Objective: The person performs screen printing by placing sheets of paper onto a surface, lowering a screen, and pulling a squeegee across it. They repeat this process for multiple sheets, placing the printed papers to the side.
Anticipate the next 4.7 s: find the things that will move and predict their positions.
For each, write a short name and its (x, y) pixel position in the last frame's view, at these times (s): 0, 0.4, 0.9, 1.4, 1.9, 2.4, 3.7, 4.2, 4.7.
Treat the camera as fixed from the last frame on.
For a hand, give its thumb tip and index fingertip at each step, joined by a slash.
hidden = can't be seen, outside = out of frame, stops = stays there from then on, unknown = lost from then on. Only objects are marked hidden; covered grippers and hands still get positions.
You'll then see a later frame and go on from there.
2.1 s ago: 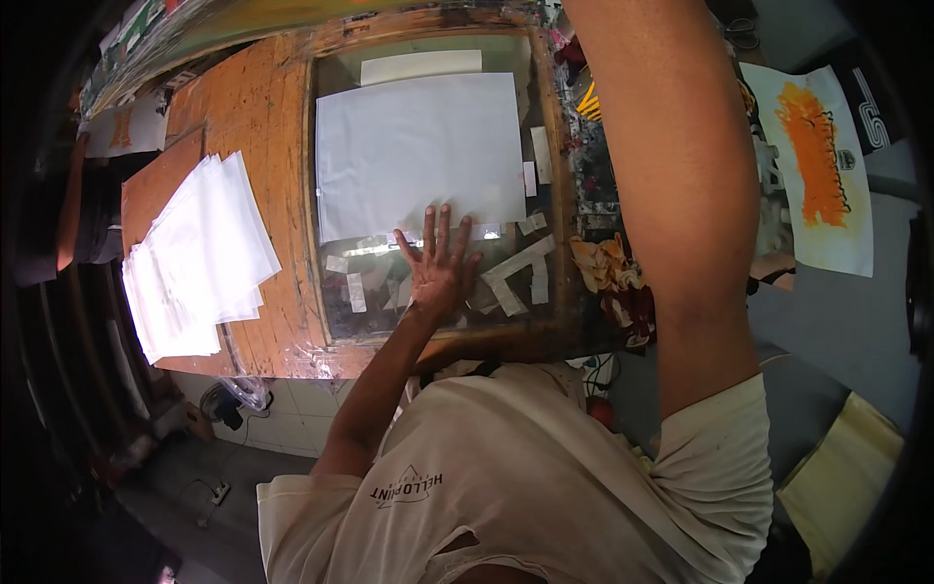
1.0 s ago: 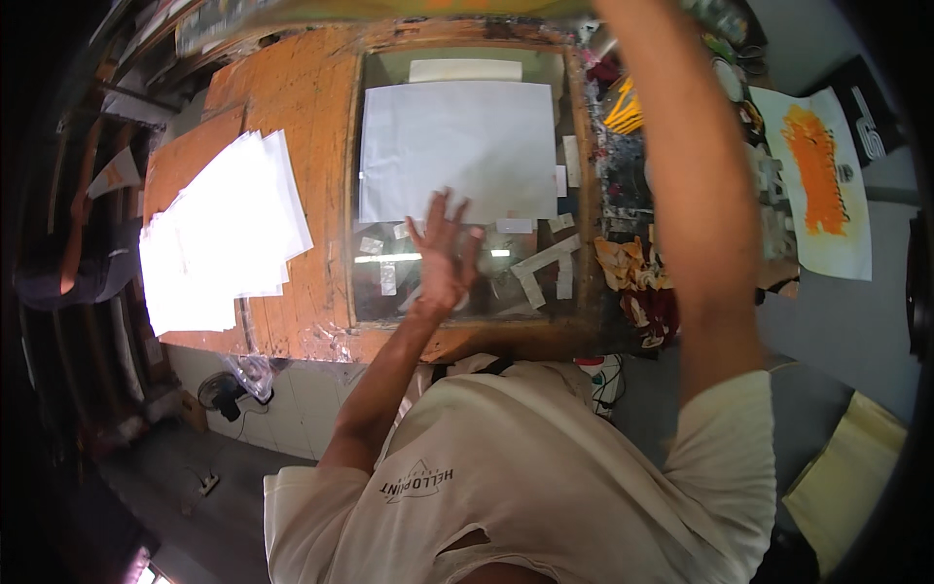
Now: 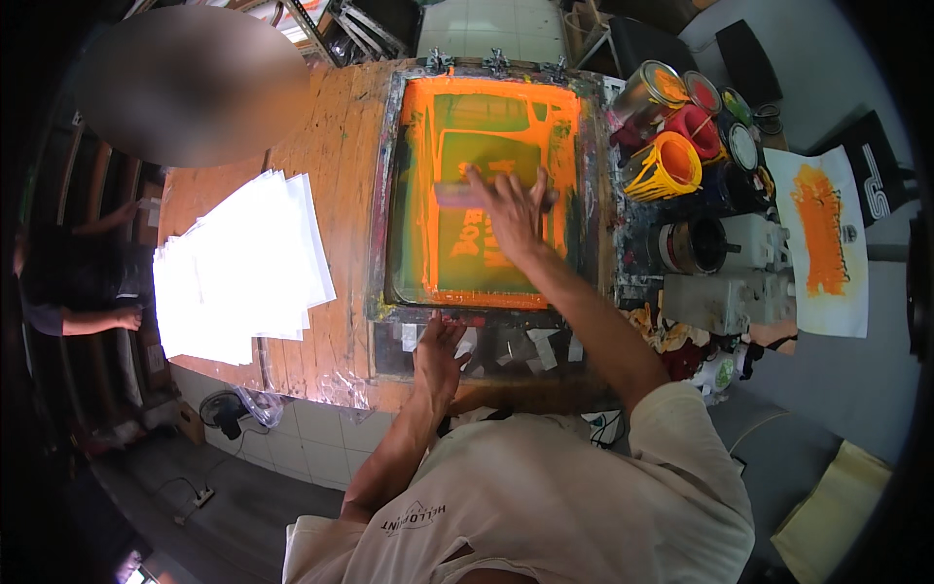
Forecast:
screen printing frame with orange ink: (490, 193) (484, 192) (480, 195) (485, 161) (429, 51) (458, 48) (452, 57) (438, 65) (424, 74)
wooden squeegee: (490, 196) (490, 117) (483, 280) (464, 122) (487, 27) outside hidden hidden hidden
white sheet: hidden hidden hidden (492, 270) (431, 202) (300, 92) stops
white sheet: hidden hidden hidden hidden hidden (337, 253) (476, 208) (479, 211) (483, 214)
left hand: (433, 312)/(450, 318) (436, 321)/(447, 328) (437, 317)/(445, 321) (392, 211)/(399, 208) (331, 212)/(328, 215) (370, 291)/(335, 276) (528, 286)/(520, 250) unknown
right hand: (497, 201)/(471, 168) (495, 123)/(473, 94) (499, 286)/(466, 254) (460, 140)/(485, 68) outside outside outside unknown

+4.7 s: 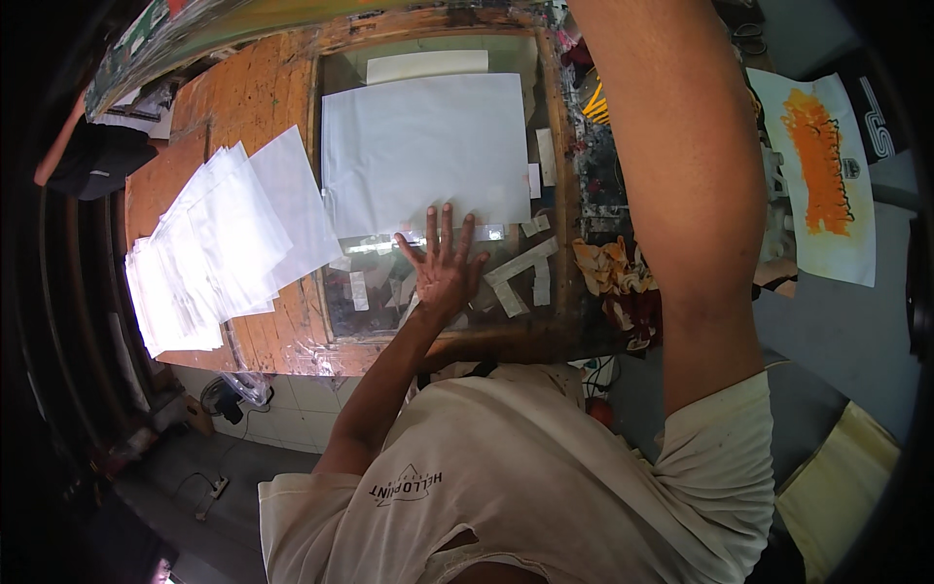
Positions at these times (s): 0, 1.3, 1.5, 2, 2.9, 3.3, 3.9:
screen printing frame with orange ink: (263, 20) (395, 121) (416, 139) (422, 133) (413, 131) (408, 140) (331, 88)
wooden squeegee: hidden (367, 155) (431, 219) (432, 182) (458, 24) (426, 146) (331, 38)
white sheet: (426, 155) (406, 230) hidden hidden hidden hidden (414, 177)
left hand: (482, 256)/(472, 216) (354, 263)/(350, 220) (369, 269)/(401, 263) (379, 263)/(408, 260) (385, 280)/(397, 288) (385, 270)/(397, 279) (307, 158)/(317, 159)
right hand: outside (347, 152)/(346, 86) (443, 222)/(403, 182) (443, 183)/(403, 154) (468, 33)/(435, 2) (441, 156)/(396, 120) (305, 58)/outside

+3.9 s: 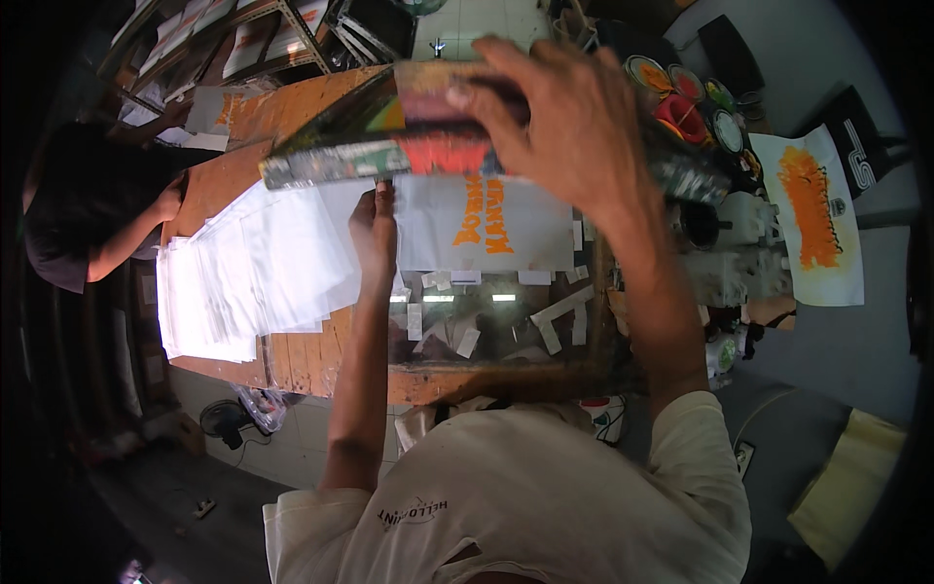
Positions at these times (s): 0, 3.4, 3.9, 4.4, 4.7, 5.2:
screen printing frame with orange ink: (482, 128) hidden hidden (580, 76) (485, 90) (486, 190)
wooden squeegee: (489, 91) hidden hidden hidden hidden (493, 257)
white sheet: (482, 222) hidden hidden hidden (152, 134) (152, 134)
white sheet: (339, 234) (484, 206) (480, 207) (479, 207) (479, 208) hidden
left hand: (389, 190)/(393, 194) (530, 305)/(519, 266) (535, 306)/(521, 267) (539, 304)/(526, 266) (529, 291)/(508, 250) (432, 295)/(455, 300)

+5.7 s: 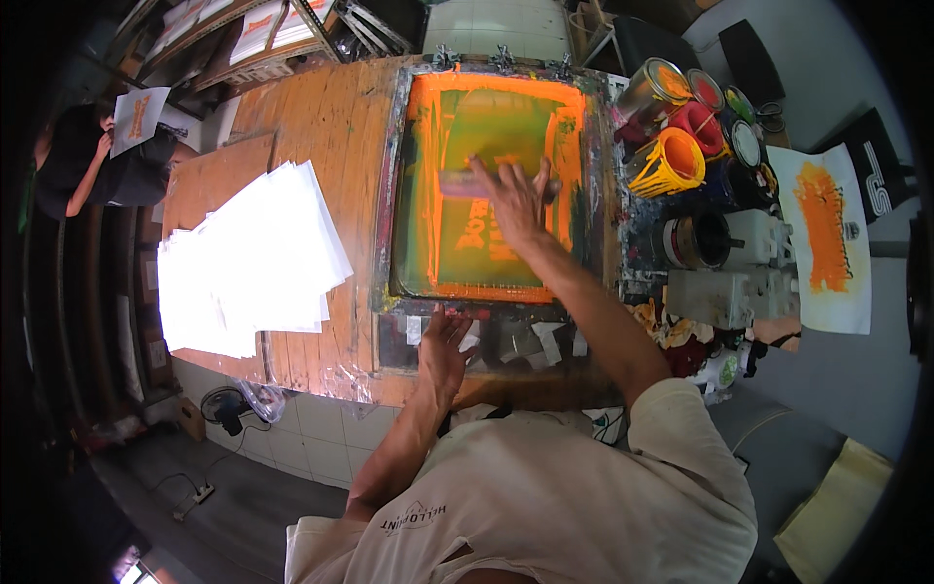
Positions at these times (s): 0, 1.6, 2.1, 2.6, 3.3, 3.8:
screen printing frame with orange ink: (492, 187) (371, 76) (490, 39) (458, 54) (469, 54) (419, 58)
wooden squeegee: (496, 185) hidden hidden outside hidden hidden
white sheet: hidden (492, 208) (298, 190) (245, 58) stops
white sheet: hidden hidden hidden (296, 245) (486, 197) (485, 206)
left hand: (437, 307)/(454, 312) (411, 218)/(396, 220) (255, 221)/(241, 222) (360, 254)/(356, 250) (546, 275)/(536, 235) (531, 308)/(523, 271)
right hand: (501, 188)/(474, 155) outside/(537, 24) outside outside outside outside

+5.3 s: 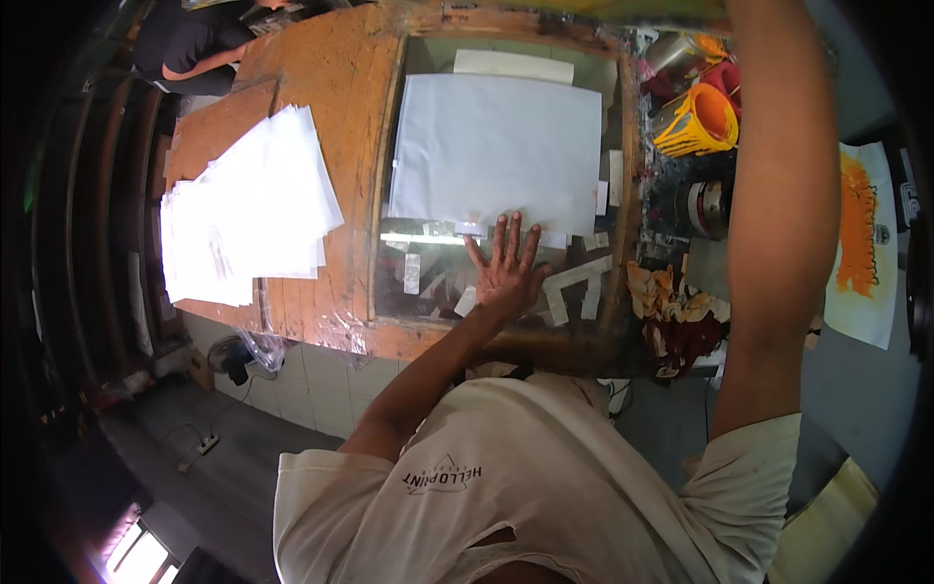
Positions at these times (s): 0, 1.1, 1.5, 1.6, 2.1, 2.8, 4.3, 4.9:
screen printing frame with orange ink: (628, 9) (499, 132) (502, 129) (504, 130) (496, 130) (480, 105) outside outside
wooden squeegee: hidden (508, 229) (515, 112) (516, 80) (541, 47) (501, 197) outside outside
white sheet: (496, 153) hidden hidden hidden hidden hidden (49, 249) (49, 249)
stack of white sheets: (248, 204) (248, 204) (248, 204) (248, 204) (248, 204) (248, 204) (248, 204) (292, 194)
left hand: (544, 272)/(536, 229) (441, 254)/(466, 256) (441, 255)/(458, 264) (443, 256)/(457, 263) (446, 263)/(457, 273) (437, 248)/(449, 232) (345, 230)/(310, 221) (257, 238)/(242, 236)
right hand: outside (516, 227)/(489, 189) (519, 118)/(495, 81) (517, 88)/(496, 52) (546, 54)/(519, 20) (480, 212)/(480, 145) outside outside

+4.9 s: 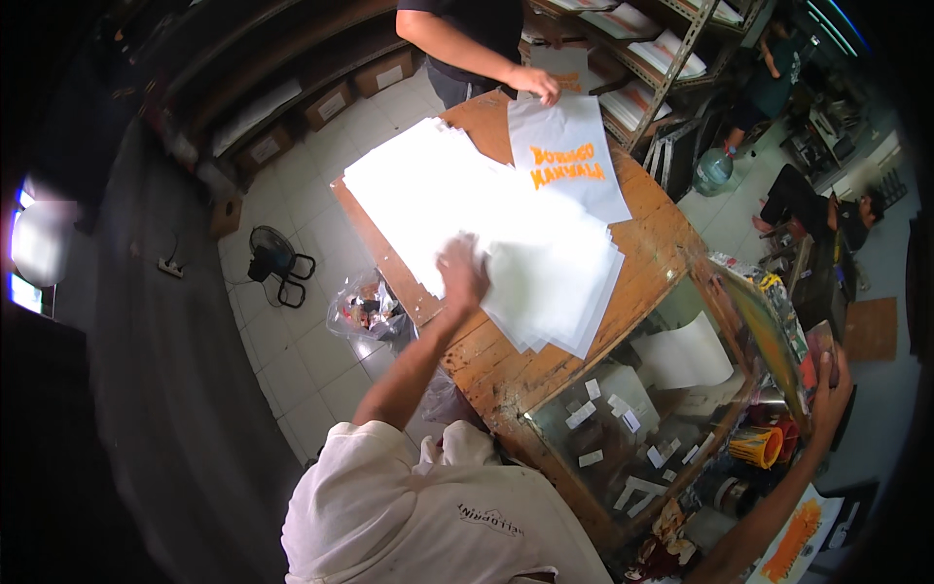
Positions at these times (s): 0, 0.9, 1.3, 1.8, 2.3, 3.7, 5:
screen printing frame with orange ink: (766, 336) (758, 323) (756, 321) (752, 321) (751, 320) (763, 328) (790, 352)
wooden squeegee: (825, 355) (820, 379) (819, 379) (819, 382) (815, 384) (816, 356) hidden
stack of white sheets: (474, 234) (478, 246) (478, 247) (480, 246) (480, 242) (472, 227) (711, 367)
white sheet: hidden hidden hidden hidden hidden (547, 263) (625, 332)
left hand: (485, 260)/(473, 241) (446, 202)/(430, 186) (424, 188)/(420, 181) (384, 180)/(382, 159) (372, 160)/(365, 154) (465, 227)/(454, 209) (651, 431)/(671, 403)
right hand: (828, 355)/(832, 345) (820, 376)/(828, 365) (819, 380)/(828, 367) (820, 378)/(824, 367) (817, 380)/(823, 369) (822, 359)/(830, 351) (834, 344)/(822, 352)

